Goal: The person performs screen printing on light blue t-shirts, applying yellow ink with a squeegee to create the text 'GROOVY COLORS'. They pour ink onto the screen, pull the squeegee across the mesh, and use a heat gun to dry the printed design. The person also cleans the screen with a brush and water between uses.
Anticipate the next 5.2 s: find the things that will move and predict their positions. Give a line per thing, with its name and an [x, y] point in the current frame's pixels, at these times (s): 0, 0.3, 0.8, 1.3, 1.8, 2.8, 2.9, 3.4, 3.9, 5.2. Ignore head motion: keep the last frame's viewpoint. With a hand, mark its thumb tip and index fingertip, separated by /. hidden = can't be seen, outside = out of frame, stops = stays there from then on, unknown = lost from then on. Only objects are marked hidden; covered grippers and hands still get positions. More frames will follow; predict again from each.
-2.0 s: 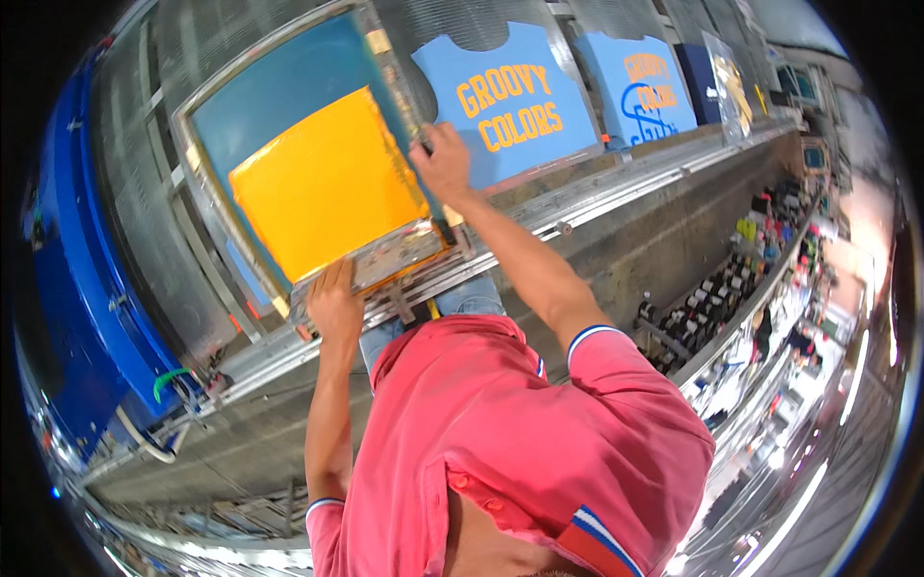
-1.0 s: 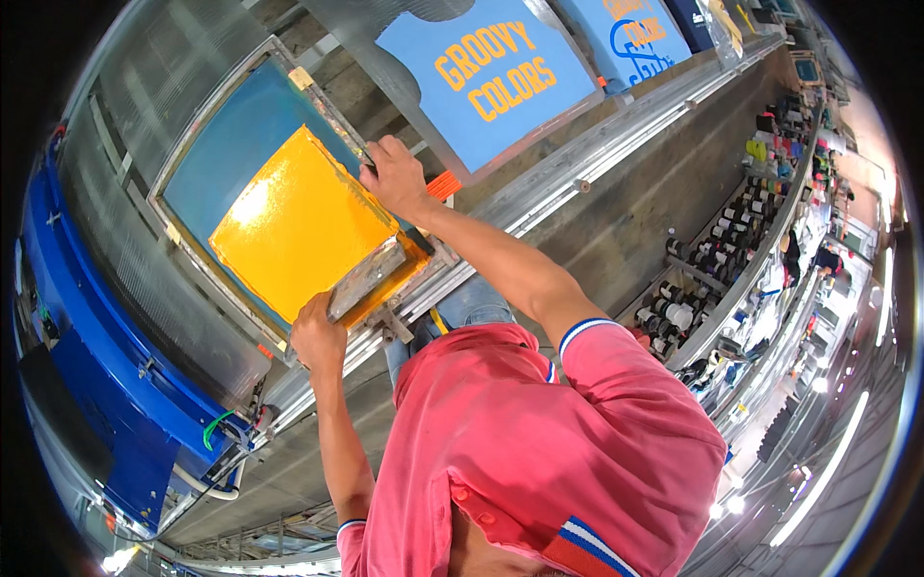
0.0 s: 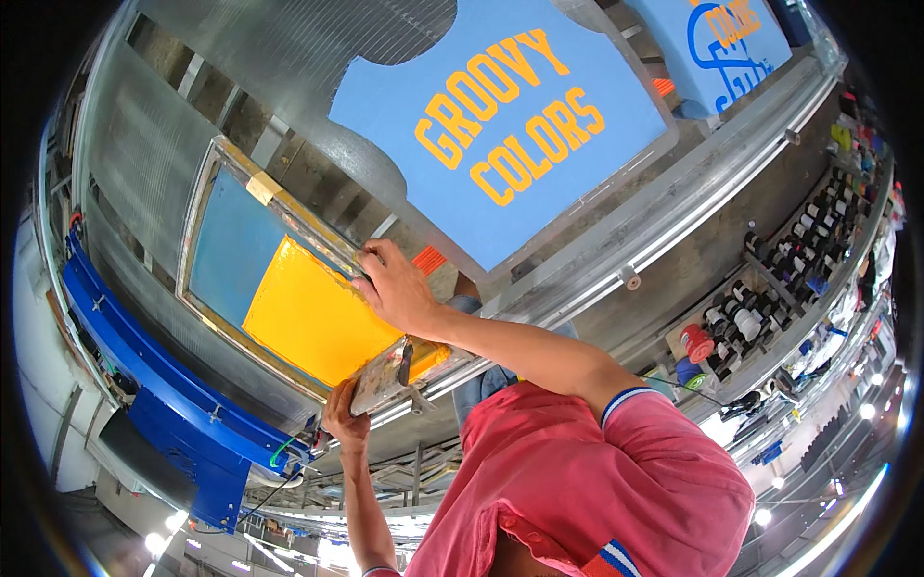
metal screen printing frame with yellow ink: [296, 284] [293, 286] [301, 284] [309, 297] stops
squeegee with yellow-inked blade: [381, 375] [381, 380] [383, 374] [394, 359] [367, 363] [300, 351] [304, 359] [261, 294] [364, 367] [398, 404]
left hand: [357, 399]/[353, 383] [356, 400]/[352, 385] [355, 394]/[351, 383] [359, 393]/[355, 375] [350, 386]/[349, 373] [284, 376]/[278, 362] [290, 380]/[284, 366] [244, 328]/[244, 313] [337, 387]/[335, 376] [368, 423]/[368, 408]
right hand: [359, 284]/[364, 260] [360, 286]/[363, 264] [359, 285]/[360, 254] [365, 265]/[366, 234] [330, 320]/[331, 286] [331, 324]/[328, 319] [334, 327]/[331, 323] [281, 260]/[276, 252] [403, 341]/[384, 337] [441, 390]/[434, 379]

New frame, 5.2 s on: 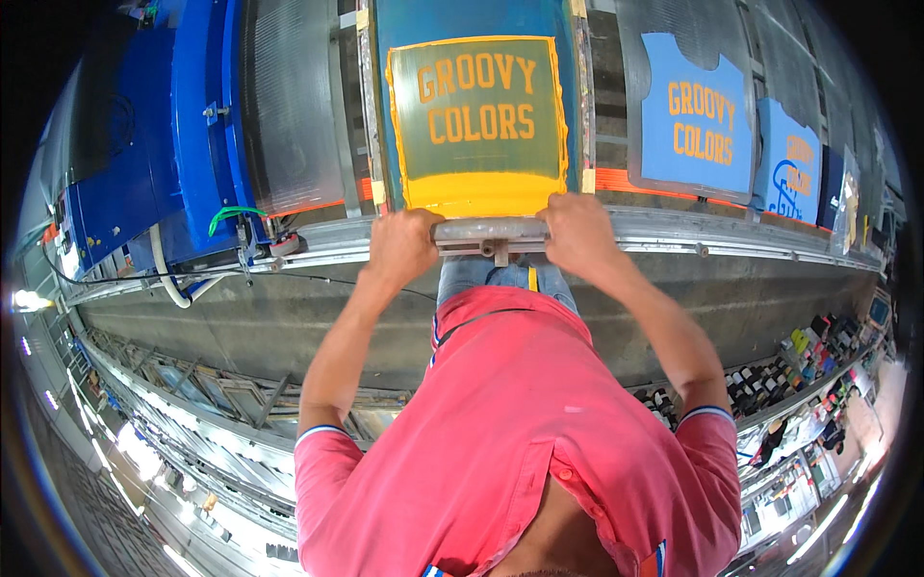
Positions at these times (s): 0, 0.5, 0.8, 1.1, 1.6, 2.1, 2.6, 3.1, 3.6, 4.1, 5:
metal screen printing frame with yellow ink: [476, 97] [476, 97] [476, 97] [476, 97] [476, 97] [476, 97] [479, 96] [497, 101] [550, 102] [734, 278] [731, 324]
squeegee with yellow-inked blade: [489, 229] [479, 53] [486, 182] [481, 94] [486, 153] [500, 208] [490, 176] [487, 76] [555, 190] [709, 265] [722, 343]
left hand: [423, 235]/[440, 218] [410, 62]/[426, 52] [420, 181]/[438, 165] [407, 104]/[427, 88] [422, 154]/[435, 142] [465, 212]/[474, 189] [450, 170]/[458, 157] [454, 85]/[462, 73] [533, 223]/[516, 190] [706, 284]/[696, 209] [723, 353]/[735, 293]
right hand: [556, 237]/[552, 225] [546, 53]/[532, 45] [548, 179]/[534, 164] [552, 98]/[538, 82] [553, 158]/[535, 136] [554, 164]/[567, 135] [580, 132]/[594, 120] [598, 114]/[597, 125] [682, 135]/[662, 126] [750, 362]/[742, 341] unknown

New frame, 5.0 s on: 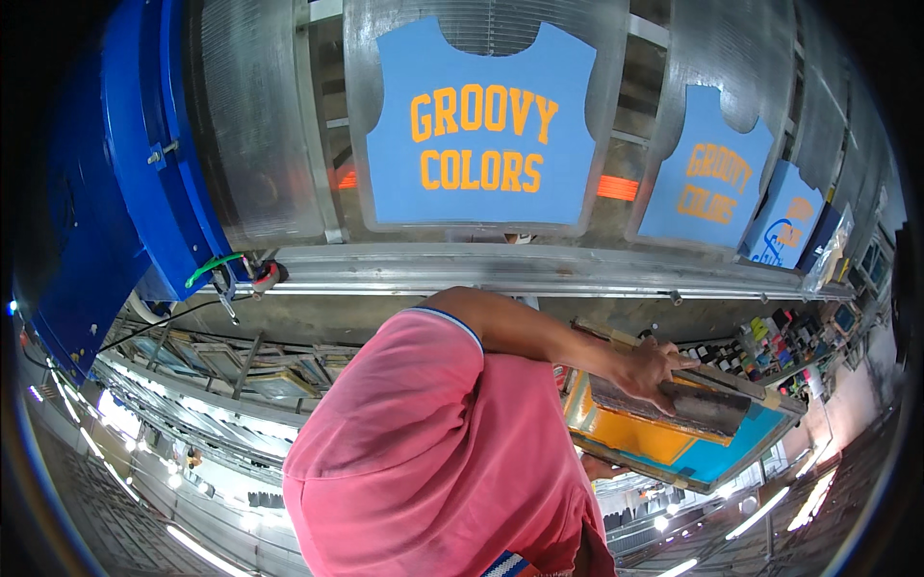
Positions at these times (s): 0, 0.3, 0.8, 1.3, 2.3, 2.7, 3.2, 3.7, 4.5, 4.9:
metal screen printing frame with yellow ink: [676, 414] [686, 399] [697, 400] [712, 420] [767, 380] [824, 329] [833, 265] [828, 247] [835, 270] [835, 270]
squeegee with yellow-inked blade: [668, 405] [675, 396] [688, 378] [712, 389] [779, 359] [826, 319] [836, 277] [848, 312] [853, 335] [845, 336]
left hand: [666, 419]/[693, 361] [671, 411]/[680, 379] [688, 386]/[703, 342] [711, 394]/[731, 361] [782, 361]/[778, 350] [829, 319]/[829, 302] [840, 280]/[833, 270] [848, 317]/[851, 309] [841, 334]/[844, 329] [837, 290]/[840, 280]

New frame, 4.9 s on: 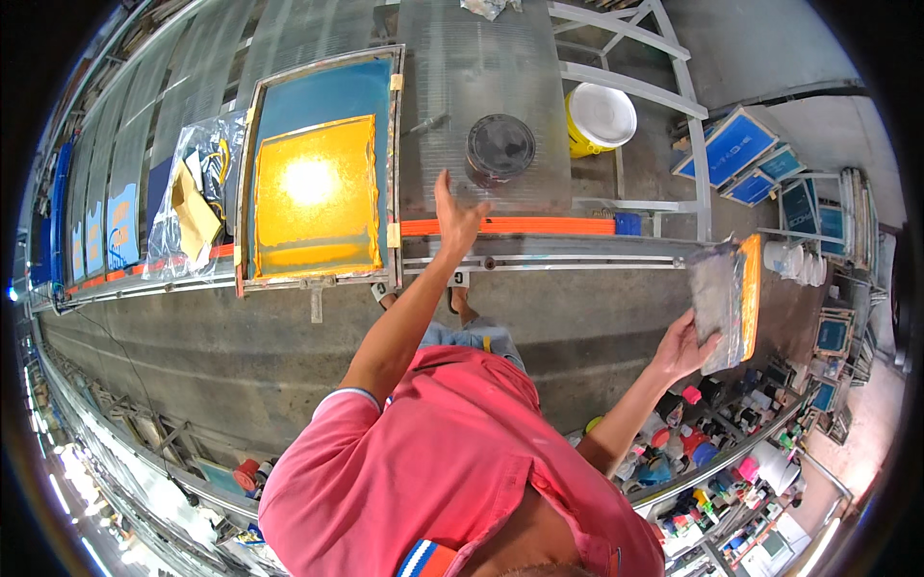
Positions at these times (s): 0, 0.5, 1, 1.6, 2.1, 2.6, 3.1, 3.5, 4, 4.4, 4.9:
squeegee with yellow-inked blade: [725, 304] [673, 326] [618, 299] [585, 264] stops
black ink jar with label: [498, 153] [502, 154] [494, 153] [485, 155] [486, 155] [505, 162] [478, 281] [488, 225] [425, 247] [369, 269] [225, 297]
round black jar lid: [501, 144] [505, 141] [495, 141] [482, 146] [489, 147] [516, 150] [501, 265] [505, 218] [545, 127] [537, 160] [537, 160]
left hand: [487, 197]/[451, 167] [506, 176]/[526, 122] [494, 175]/[523, 125] [459, 206]/[446, 167] [509, 181]/[470, 134] [506, 196]/[503, 133] [433, 315]/[482, 245] [474, 269]/[453, 207] [440, 304]/[425, 245] [387, 311]/[365, 267] [233, 344]/[199, 300]
right hand: [718, 338]/[718, 309] [671, 355]/[672, 337] [632, 315]/[632, 299] [611, 278]/[603, 266] [491, 172]/[521, 134] [532, 174]/[505, 118] [547, 315]/[468, 241] [487, 221]/[496, 174] [567, 130]/[563, 105] [608, 189]/[624, 167] [601, 269]/[596, 260]

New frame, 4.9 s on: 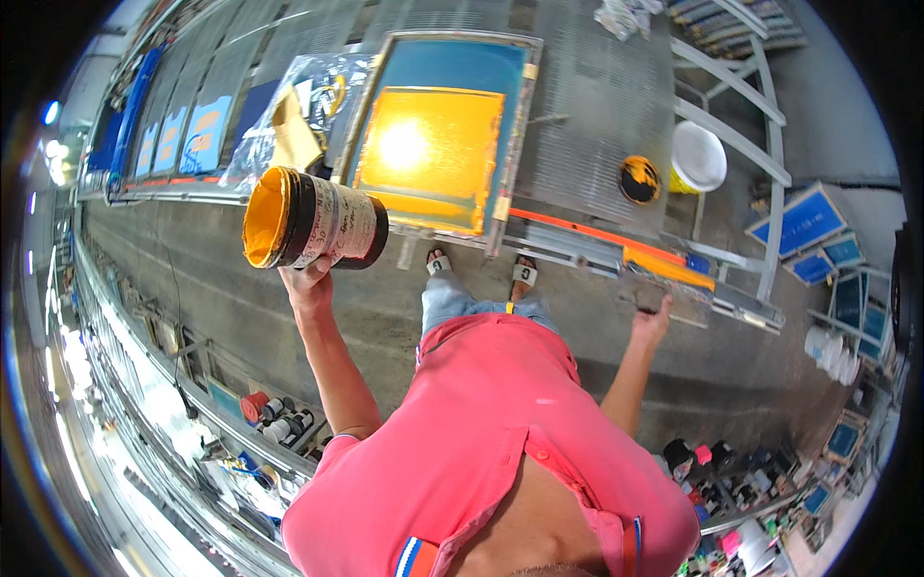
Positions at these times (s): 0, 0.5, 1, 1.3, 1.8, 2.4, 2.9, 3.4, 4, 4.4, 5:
squeegee with yellow-inked blade: [666, 286] [482, 70] [429, 76] [412, 83] [374, 156] [389, 190] [378, 173] [358, 59] [333, 11] outside [213, 55]
black ink jar with label: [318, 221] [248, 250] [232, 286] [239, 276] [259, 242] [259, 248] [275, 226] [315, 163] [330, 141] [342, 136] [340, 140]
left hand: [323, 264]/[294, 214] [244, 277]/[227, 246] [224, 296]/[213, 278] [231, 286]/[221, 269] [244, 261]/[237, 235] [247, 267]/[238, 242] [271, 244]/[258, 218] [258, 194]/[287, 155] [251, 178]/[304, 125] [260, 175]/[319, 119] [266, 162]/[327, 112]
right hand: [670, 296]/[666, 287] [524, 105]/[539, 87] [469, 69]/[466, 61] [455, 70]/[445, 71] [422, 150]/[412, 152] [432, 190]/[436, 167] [427, 160]/[426, 133] [447, 58]/outside [435, 12]/outside outside [199, 46]/[185, 12]

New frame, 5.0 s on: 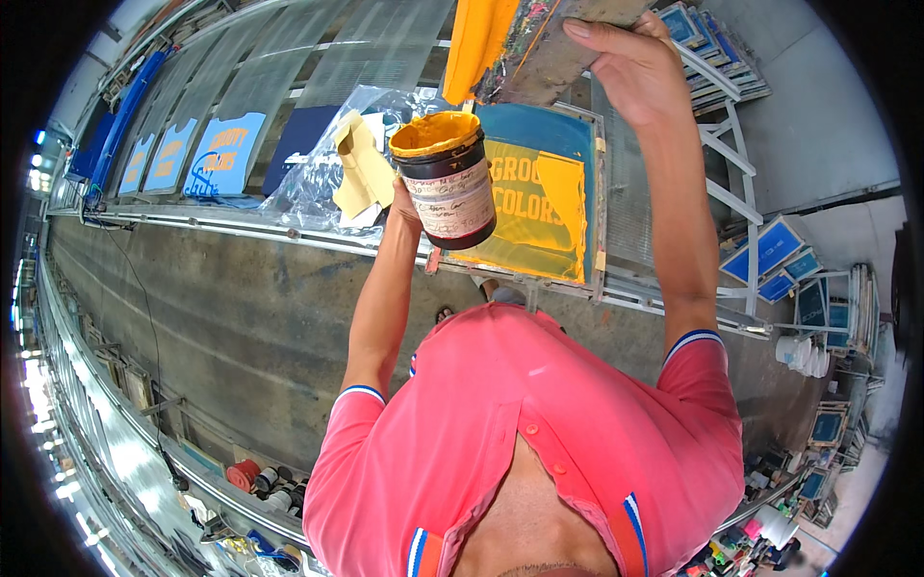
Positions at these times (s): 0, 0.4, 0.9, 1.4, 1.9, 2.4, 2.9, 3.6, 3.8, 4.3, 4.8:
squeegee with yellow-inked blade: [527, 36] [523, 39] [602, 19] [584, 20] [588, 55] [565, 85] [533, 159] [520, 252] [527, 252] [543, 167] [638, 198]
black ink jar with label: [446, 180] [446, 180] [470, 171] [471, 169] [476, 133] [455, 122] [427, 191] [395, 198] [388, 205] [385, 228] [472, 211]
left hand: [394, 183]/[456, 148] [401, 181]/[460, 148] [423, 175]/[473, 146] [432, 180]/[475, 129] [435, 150]/[481, 106] [419, 143]/[445, 92] [407, 222]/[410, 162] [353, 212]/[373, 179] [350, 216]/[370, 186] [359, 247]/[366, 212] [448, 244]/[466, 182]
right hand: [578, 29]/outside [571, 28]/outside [621, 44]/[619, 9] [603, 59]/[595, 20] [566, 101]/[573, 75] [590, 107]/[581, 84] [541, 164]/[533, 154] [541, 258]/[543, 243] [537, 253]/[532, 233] [568, 176]/[558, 154] [651, 195]/[642, 175]

